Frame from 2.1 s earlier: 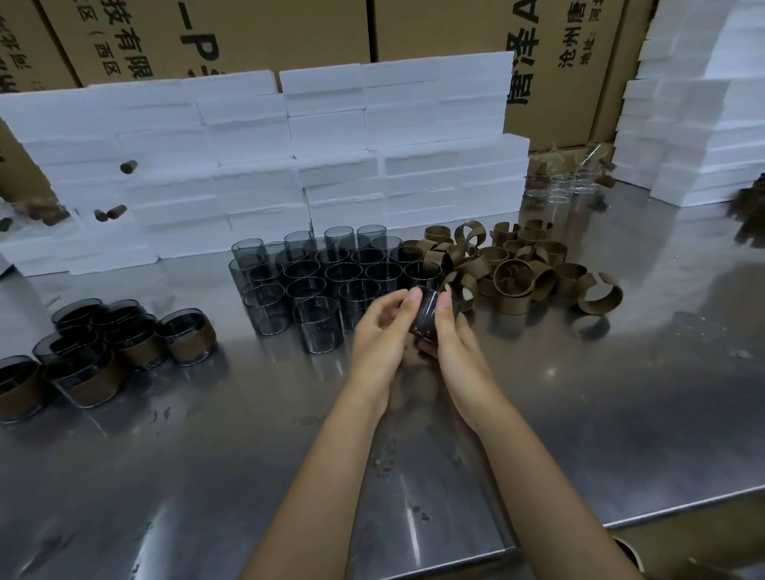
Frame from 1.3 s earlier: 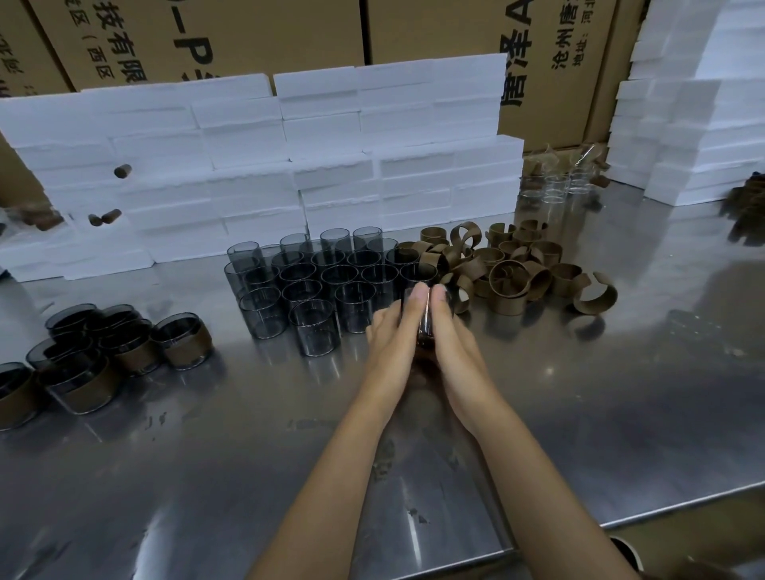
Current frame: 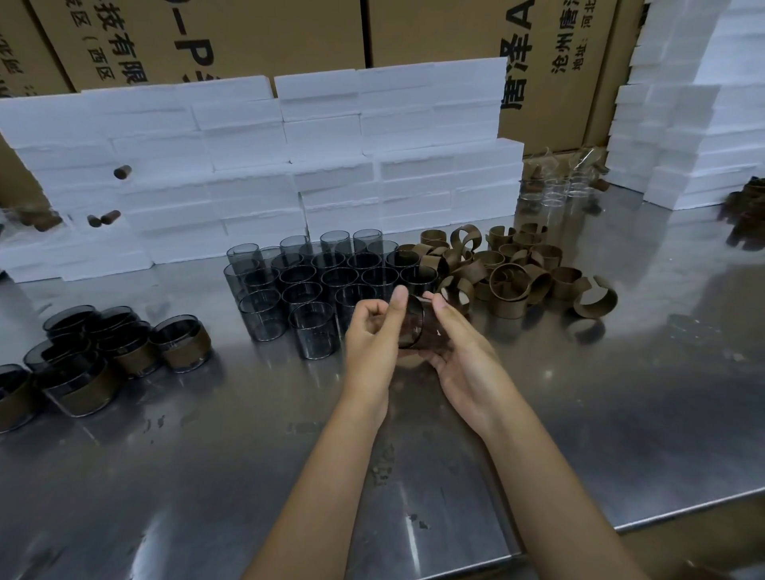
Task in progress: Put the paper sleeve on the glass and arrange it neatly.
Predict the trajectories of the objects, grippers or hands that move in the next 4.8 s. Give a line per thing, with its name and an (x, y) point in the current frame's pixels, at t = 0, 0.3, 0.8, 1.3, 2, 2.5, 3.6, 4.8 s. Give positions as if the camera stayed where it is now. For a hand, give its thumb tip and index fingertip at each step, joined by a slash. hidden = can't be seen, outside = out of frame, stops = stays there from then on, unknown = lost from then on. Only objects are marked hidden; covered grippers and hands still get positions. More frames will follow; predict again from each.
smoky gray glass: (417, 323) (426, 313) (423, 323) (411, 320) (413, 318) (420, 321) (432, 322) (445, 354)
brown paper sleeve: (457, 293) (457, 293) (457, 293) (457, 293) (432, 309) (431, 314) (432, 334) (445, 337)
left hand: (411, 287)/(404, 313) (392, 318)/(403, 315) (413, 294)/(416, 299) (408, 302)/(411, 295) (426, 298)/(414, 291) (430, 305)/(422, 295) (436, 318)/(438, 301) (429, 306)/(457, 331)
right hand: (434, 298)/(414, 293) (448, 299)/(419, 302) (417, 306)/(432, 298) (451, 316)/(450, 293) (433, 311)/(431, 304) (440, 292)/(453, 297) (460, 288)/(430, 305) (453, 298)/(439, 314)

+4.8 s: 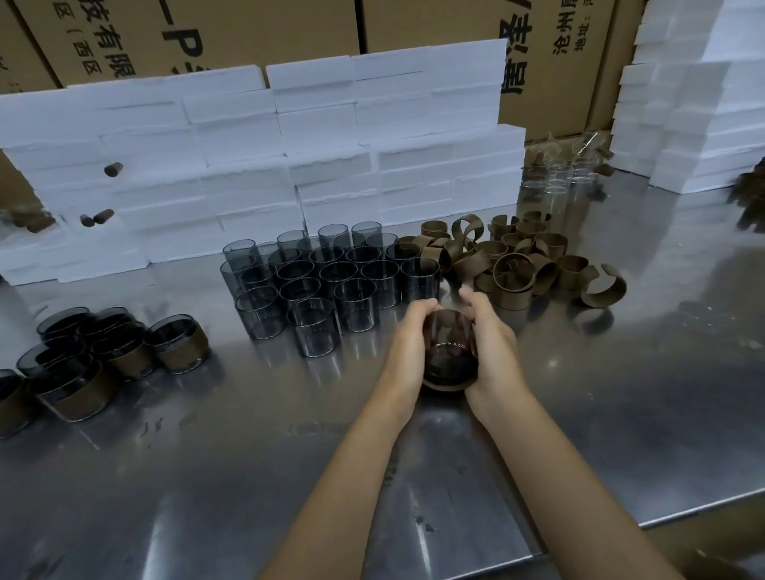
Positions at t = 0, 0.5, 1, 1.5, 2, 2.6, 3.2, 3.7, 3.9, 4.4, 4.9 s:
smoky gray glass: (448, 349) (443, 365) (463, 342) (442, 289) (426, 288) (397, 313) (263, 290) (200, 338) (166, 325) (169, 317) (169, 317)
brown paper sleeve: (448, 331) (442, 347) (464, 330) (442, 288) (426, 292) (403, 323) (268, 301) (228, 310) (212, 313) (173, 322) (173, 322)
smoky gray glass: (261, 313) (261, 313) (261, 313) (261, 313) (261, 313) (261, 313) (261, 313) (261, 313) (261, 313) (235, 307) (444, 298)
left hand: (431, 300)/(461, 325) (419, 298)/(413, 341) (467, 301)/(463, 315) (421, 289)/(437, 291) (397, 290)/(403, 288) (428, 301)/(395, 286) (308, 284)/(249, 263) (230, 341)/(205, 321) (220, 337)/(207, 301) (259, 298)/(244, 303) (461, 280)/(424, 269)
right hand: (456, 290)/(442, 307) (430, 296)/(433, 319) (504, 272)/(471, 317) (473, 294)/(437, 290) (429, 301)/(443, 276) (408, 337)/(410, 298) (454, 313)/(444, 306) (459, 318)/(444, 309) (457, 320)/(442, 310) (457, 319)/(442, 310) (473, 286)/(447, 291)

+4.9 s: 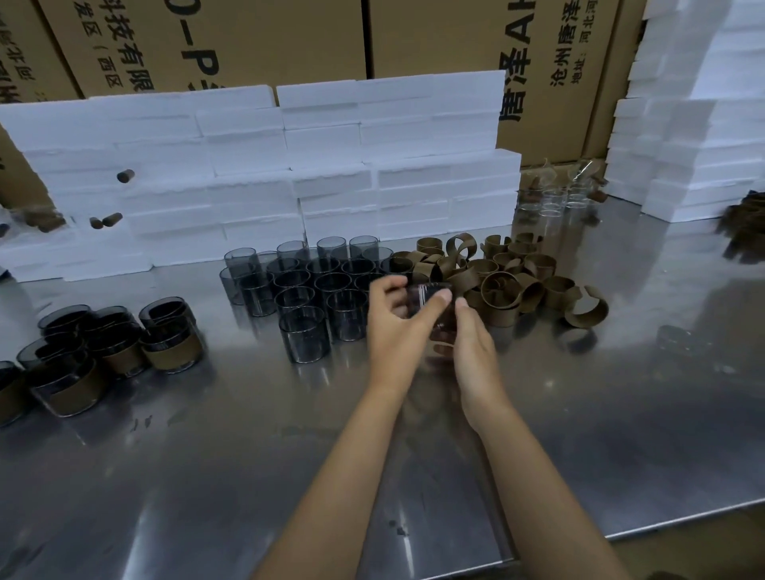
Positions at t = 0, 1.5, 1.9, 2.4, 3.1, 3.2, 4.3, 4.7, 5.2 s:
smoky gray glass: (430, 311) (433, 320) (423, 324) (424, 315) (433, 333) (432, 333) (427, 326) (431, 309) (433, 300)
left hand: (446, 295)/(413, 282) (415, 291)/(437, 302) (402, 295)/(405, 304) (412, 288)/(431, 303) (426, 296)/(424, 306) (424, 295)/(417, 306) (407, 293)/(434, 311) (406, 300)/(416, 292) (449, 320)/(422, 286)
right hand: (460, 301)/(435, 305) (422, 296)/(414, 299) (445, 299)/(427, 301) (426, 298)/(425, 298) (440, 296)/(436, 302) (441, 299)/(437, 301) (456, 294)/(427, 296) (459, 290)/(421, 310) (456, 298)/(428, 301)

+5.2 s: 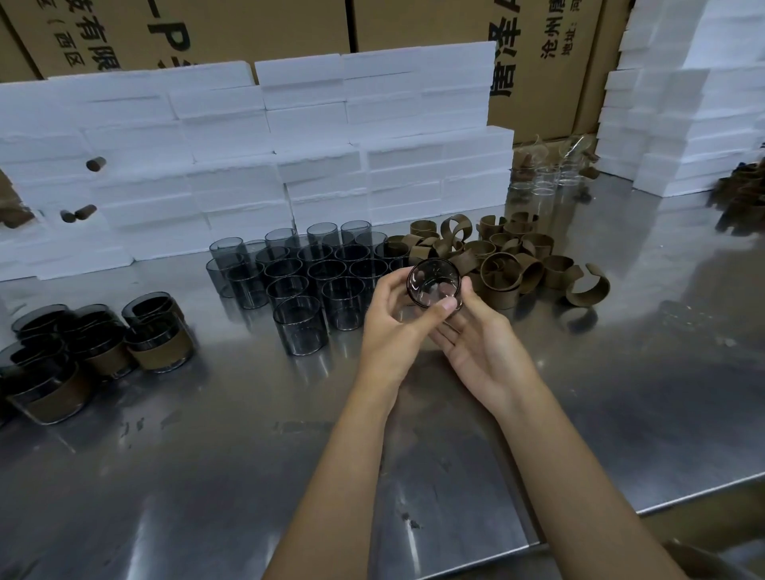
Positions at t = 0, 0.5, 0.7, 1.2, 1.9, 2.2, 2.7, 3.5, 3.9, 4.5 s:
smoky gray glass: (434, 285) (422, 303) (434, 297) (432, 293) (439, 307) (435, 304) (424, 299) (415, 298) (419, 302) (434, 304)
brown paper sleeve: (501, 271) (501, 271) (501, 271) (501, 271) (501, 271) (501, 271) (501, 268) (475, 289) (430, 281) (445, 289)
left hand: (452, 304)/(422, 271) (403, 280)/(405, 292) (404, 298)/(414, 287) (402, 282)/(412, 267) (423, 284)/(442, 291) (421, 282)/(433, 286) (409, 279)/(421, 288) (402, 278)/(415, 284) (429, 279)/(418, 280) (447, 294)/(434, 279)
right hand: (458, 281)/(428, 286) (433, 288)/(422, 291) (449, 280)/(431, 286) (458, 283)/(456, 291) (434, 282)/(451, 304) (469, 282)/(449, 303) (476, 292)/(478, 278) (470, 289)/(456, 275) (452, 299)/(436, 302) (455, 256)/(415, 284)

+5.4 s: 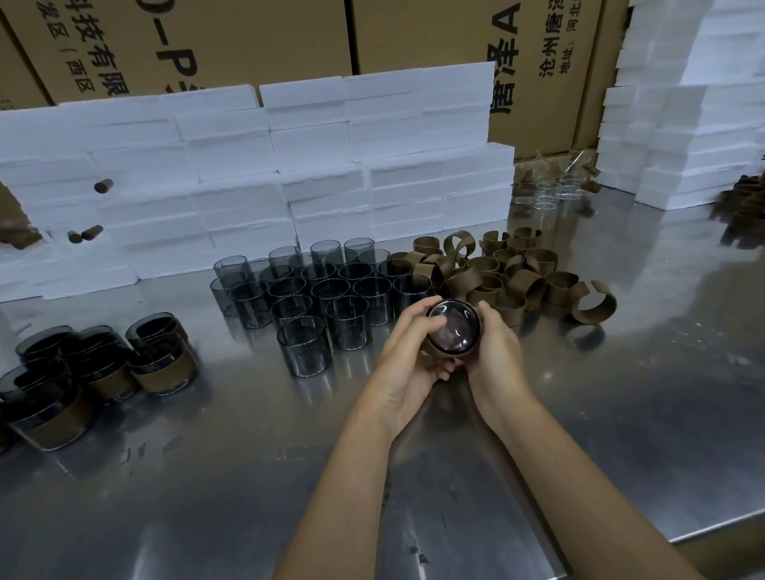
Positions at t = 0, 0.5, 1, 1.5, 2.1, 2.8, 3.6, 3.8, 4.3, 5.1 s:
smoky gray glass: (452, 329) (460, 349) (460, 362) (461, 366) (428, 310) (373, 297) (206, 359) stops
brown paper sleeve: (452, 340) (455, 329) (456, 342) (460, 347) (428, 309) (383, 305) (219, 371) (215, 371) (207, 372) (207, 372)
smoky gray glass: (305, 346) (305, 346) (305, 346) (305, 346) (305, 346) (305, 346) (305, 346) (305, 346) (348, 327) (418, 321)
left hand: (451, 324)/(451, 301) (431, 302)/(461, 321) (436, 310)/(460, 320) (435, 299)/(462, 328) (406, 306)/(435, 302) (388, 281)/(354, 275) (225, 353)/(174, 334) (257, 332)/(240, 319) (392, 321)/(347, 304) (391, 307)/(400, 313)
right hand: (476, 298)/(447, 313) (463, 301)/(445, 307) (444, 309)/(439, 310) (443, 314)/(445, 320) (469, 298)/(435, 303) (452, 303)/(432, 304) (454, 306)/(435, 312) (453, 308)/(433, 312) (449, 293)/(428, 312) (446, 306)/(429, 315)

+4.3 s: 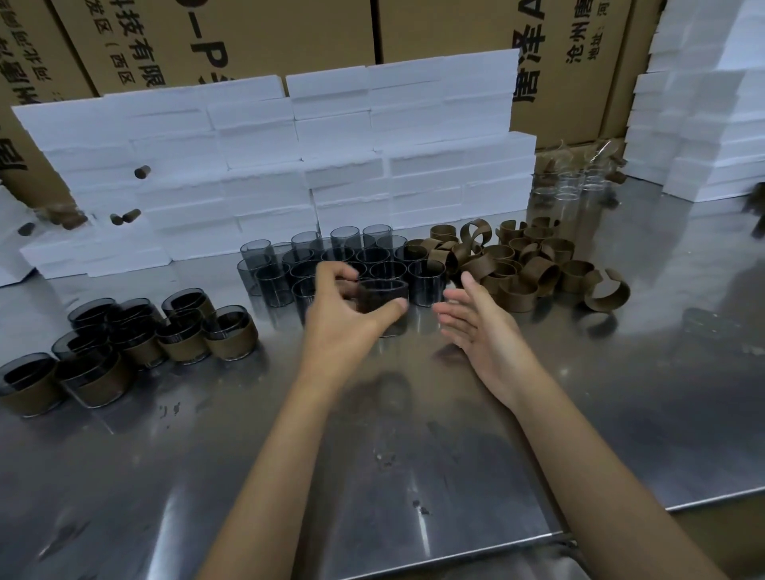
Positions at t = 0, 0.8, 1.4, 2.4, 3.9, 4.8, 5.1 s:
smoky gray glass: (362, 304) (429, 302) (453, 305) (435, 304) (450, 298) (441, 293) (428, 306)
left hand: (404, 299)/(362, 283) (404, 288)/(412, 294) (441, 280)/(442, 286) (440, 283)/(422, 295) (458, 285)/(446, 297) (450, 302)/(433, 276) (436, 285)/(416, 289)
right hand: (460, 275)/(440, 294) (457, 289)/(441, 298) (460, 272)/(438, 281) (442, 298)/(450, 280) (459, 267)/(428, 290) (465, 288)/(439, 288) (449, 298)/(429, 289)

